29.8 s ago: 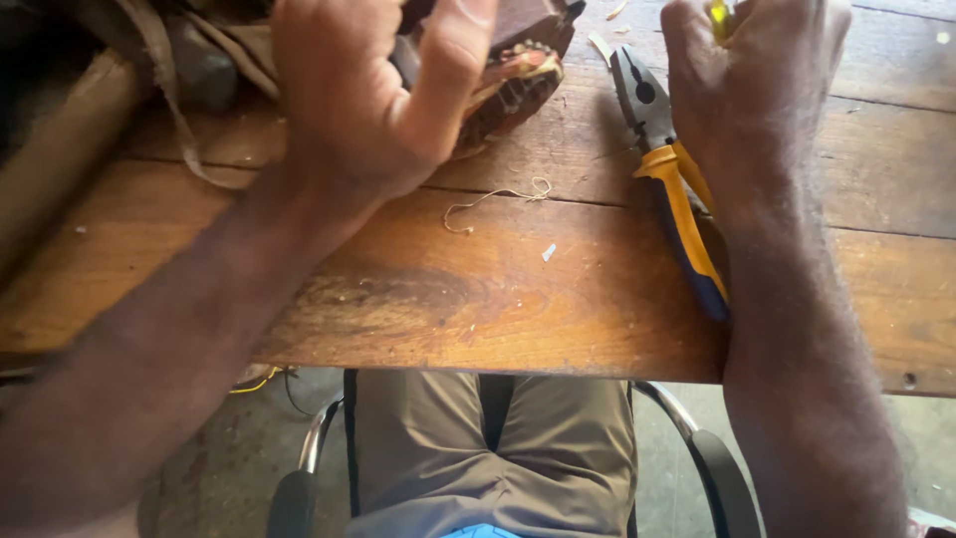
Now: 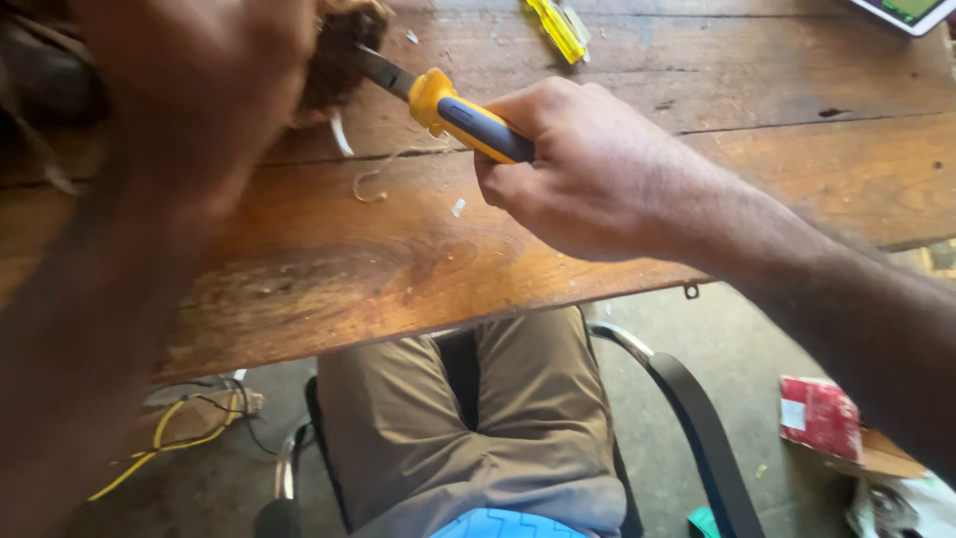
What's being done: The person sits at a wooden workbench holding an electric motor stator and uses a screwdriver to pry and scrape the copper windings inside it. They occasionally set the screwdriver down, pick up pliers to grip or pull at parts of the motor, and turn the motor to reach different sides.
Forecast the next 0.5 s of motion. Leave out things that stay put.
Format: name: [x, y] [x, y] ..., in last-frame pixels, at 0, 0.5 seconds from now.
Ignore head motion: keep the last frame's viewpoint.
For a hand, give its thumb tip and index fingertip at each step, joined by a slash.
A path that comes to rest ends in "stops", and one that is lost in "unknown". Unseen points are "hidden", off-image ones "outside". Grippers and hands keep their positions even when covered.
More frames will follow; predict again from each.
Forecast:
pliers with yellow and blue handles: [442, 106] [503, 144]
right hand: [504, 176]/[518, 196] [517, 214]/[537, 173]

